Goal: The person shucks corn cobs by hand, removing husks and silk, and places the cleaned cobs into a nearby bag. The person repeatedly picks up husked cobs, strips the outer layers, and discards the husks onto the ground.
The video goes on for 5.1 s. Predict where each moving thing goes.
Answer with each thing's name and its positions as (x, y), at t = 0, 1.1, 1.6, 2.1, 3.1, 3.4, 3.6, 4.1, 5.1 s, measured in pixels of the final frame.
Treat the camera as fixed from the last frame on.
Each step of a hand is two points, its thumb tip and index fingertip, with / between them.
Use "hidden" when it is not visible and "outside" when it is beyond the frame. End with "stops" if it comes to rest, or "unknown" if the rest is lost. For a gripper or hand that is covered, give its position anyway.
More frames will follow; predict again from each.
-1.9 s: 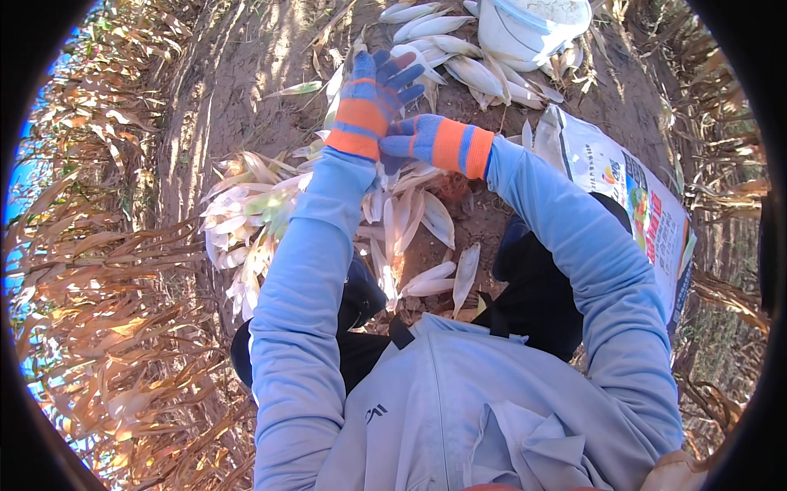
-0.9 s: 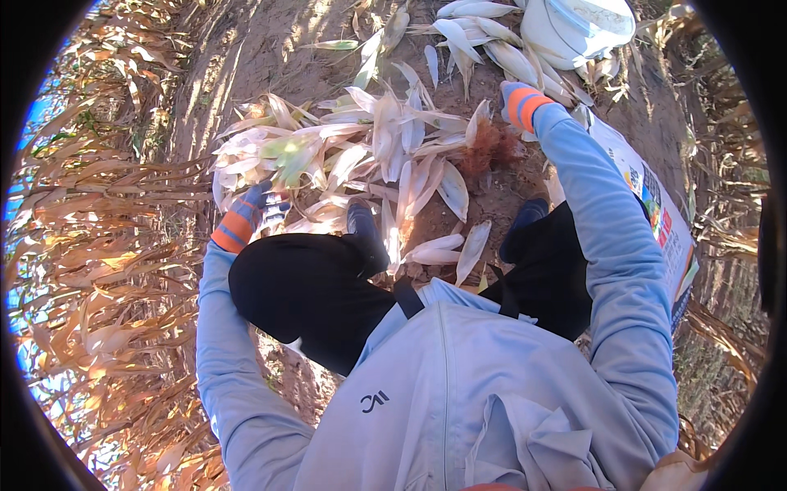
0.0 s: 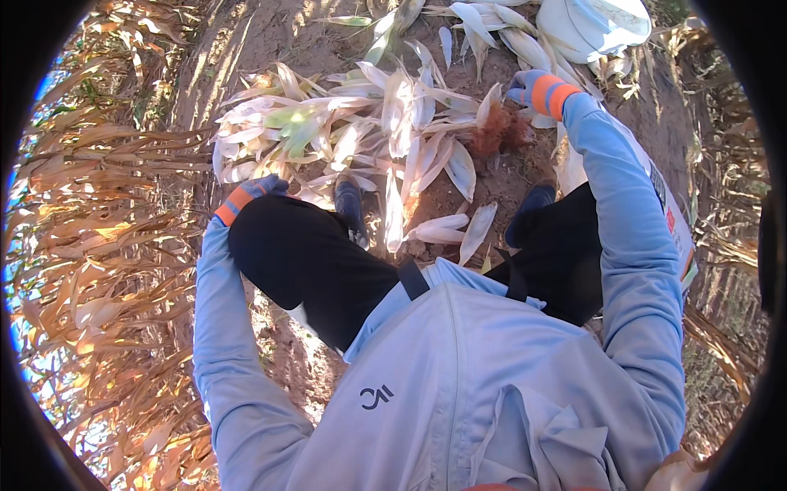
reddish-brown corn silk clump: hidden hidden (259, 95) (269, 97) (259, 109) (260, 110) (244, 103) (211, 74) (520, 108)
left hand: (274, 178)/(285, 186) (267, 89)/(267, 90) (263, 112)/(261, 121) (274, 107)/(262, 100) (266, 116)/(248, 123) (261, 121)/(256, 124) (241, 109)/(237, 113) (204, 75)/(198, 80) (521, 116)/(519, 95)
right hand: (508, 93)/(516, 89) (499, 127)/(500, 125) (490, 125)/(489, 118) (488, 130)/(489, 126) (489, 134)/(490, 130) (488, 134)/(488, 129) (489, 136)/(490, 132) (488, 130)/(487, 126) (472, 193)/(472, 175)

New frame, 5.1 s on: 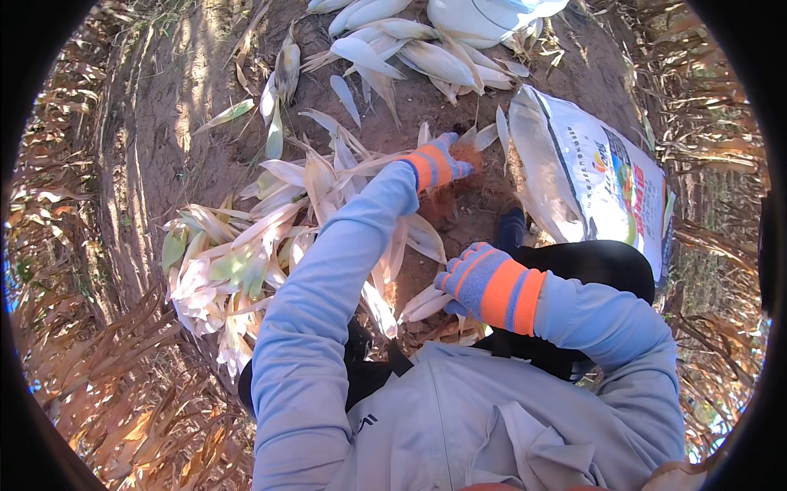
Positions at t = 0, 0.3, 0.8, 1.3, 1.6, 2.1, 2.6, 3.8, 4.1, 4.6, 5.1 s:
large pinkish husk cluster: hidden hidden (195, 290) (202, 299) (196, 297) (204, 300) (197, 337) (194, 329) stops
left hand: (469, 168)/(453, 135) (416, 132)/(399, 127) (281, 241)/(260, 212) (222, 333)/(214, 331) (221, 320)/(195, 319) (272, 258)/(258, 242) (244, 333)/(235, 334) (247, 261)/(244, 260) (270, 240)/(268, 236) (225, 231)/(220, 223) (171, 251)/(174, 246)
right hand: (459, 307)/(452, 287) (467, 305)/(460, 289) (466, 293)/(456, 273) (466, 277)/(460, 260) stops

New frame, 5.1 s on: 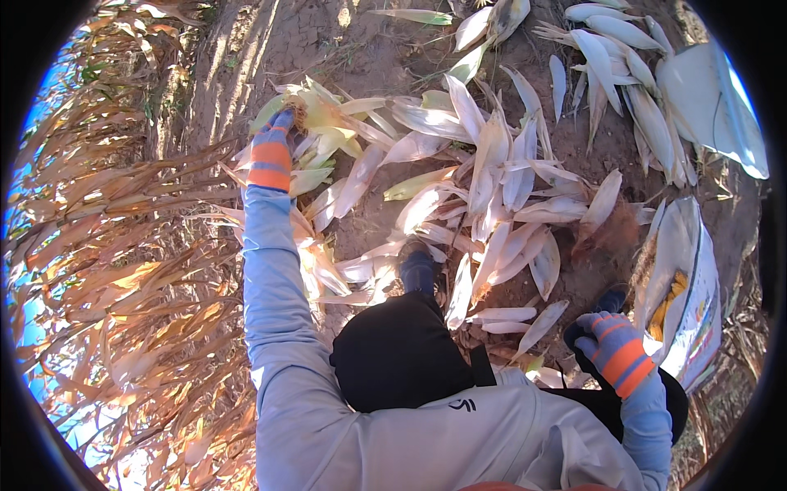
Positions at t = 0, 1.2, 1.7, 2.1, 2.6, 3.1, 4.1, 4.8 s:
golden corn silk tuft: (296, 114) (343, 120) (304, 126) (274, 145) (362, 164) (481, 245) (480, 225) (519, 225)
pale green pointed husk: (334, 117) (393, 153) (372, 171) stops
left hand: (284, 114)/(288, 110) (365, 129)/(334, 121) (307, 136)/(302, 137) (270, 149)/(265, 153) (364, 177)/(375, 190) (488, 261)/(474, 270) (490, 242)/(486, 254) (493, 211)/(529, 241)
right hand: (582, 344)/(583, 325) (581, 340)/(583, 321) (582, 341)/(583, 322) (582, 343)/(582, 323) (580, 342)/(584, 323) (563, 313)/(560, 300) (474, 124)/(475, 120) (526, 238)/(528, 226)

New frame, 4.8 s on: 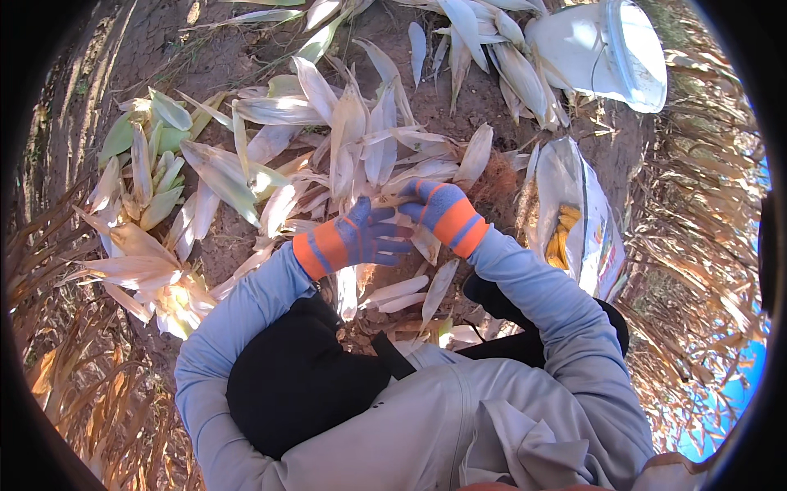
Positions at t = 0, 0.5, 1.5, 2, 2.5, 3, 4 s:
golden corn silk tuft: (391, 200) (524, 195) (500, 184) (500, 184) hidden hidden hidden
broad cream corn husk: (475, 155) (475, 155) (484, 151) (560, 123) (243, 108) (152, 101) (152, 101)
fanned cream husk cluster: (348, 137) (348, 137) (348, 137) (348, 137) (345, 151) (231, 128) (200, 156)
crumpled tan husk: hidden hidden hidden hidden hidden (379, 149) (320, 102)
left hand: (361, 193)/(405, 213) (334, 189)/(352, 197) (333, 200)/(344, 203) (337, 204)/(345, 206) (345, 209)/(347, 188) (191, 151)/(174, 141) (178, 168)/(170, 172)
right hand: (402, 212)/(401, 199) (532, 187)/(536, 176) (498, 139)/(501, 144) (571, 117)/(571, 117) (357, 105)/(346, 102) (392, 171)/(397, 162) (349, 123)/(357, 103)

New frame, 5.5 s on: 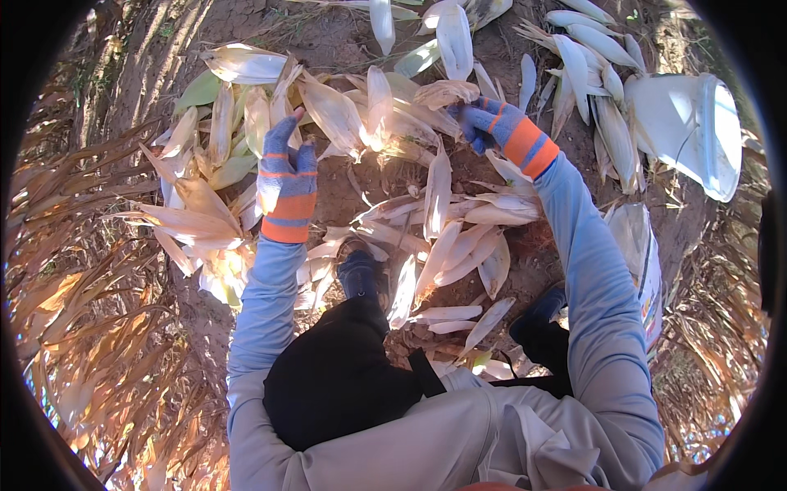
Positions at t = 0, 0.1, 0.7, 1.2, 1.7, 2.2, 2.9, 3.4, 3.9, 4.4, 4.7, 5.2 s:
crumpled tan husk: (443, 96) (428, 117) hidden hidden hidden hidden hidden hidden hidden hidden hidden hidden
long pinkish husk bunch: (453, 255) (453, 255) (453, 255) (438, 249) (418, 217) (345, 197) (306, 192) (315, 191) (306, 187) (307, 183) (266, 159) hidden
left hand: (309, 148)/(297, 115) (359, 164)/(356, 123) (335, 178)/(328, 162) (392, 222)/(390, 200) (413, 223)/(404, 197) (352, 188)/(349, 184) (308, 177)/(305, 177) (318, 176)/(317, 180) (303, 177)/(305, 171) (308, 170)/(306, 170) (265, 157)/(259, 157) (258, 151)/(243, 142)
right hand: (464, 112)/(456, 115) (440, 147)/(434, 149) (481, 272)/(491, 266) (453, 254)/(451, 258) (412, 229)/(416, 225) (417, 283)/(415, 274) (417, 239)/(418, 240) (388, 188)/(408, 164) (403, 213)/(405, 208) (394, 268)/(394, 257) (421, 272)/(423, 265) (390, 248)/(391, 248)

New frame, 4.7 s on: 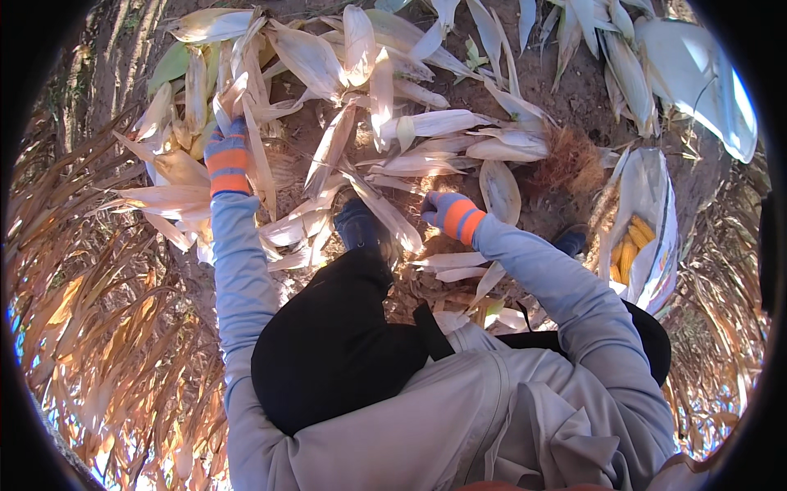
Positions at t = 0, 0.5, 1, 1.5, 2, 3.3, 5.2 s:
left hand: (242, 118)/(237, 119) (229, 112)/(213, 107) (263, 104)/(256, 93) (307, 105)/(303, 91) (319, 109)/(316, 98) (348, 118)/(345, 107) (382, 144)/(381, 129)
right hand: (423, 217)/(425, 210) (389, 194)/(391, 194) (563, 222)/(562, 213) (615, 209)/(620, 179) (611, 221)/(612, 196) (413, 6)/outside (568, 24)/(577, 31)

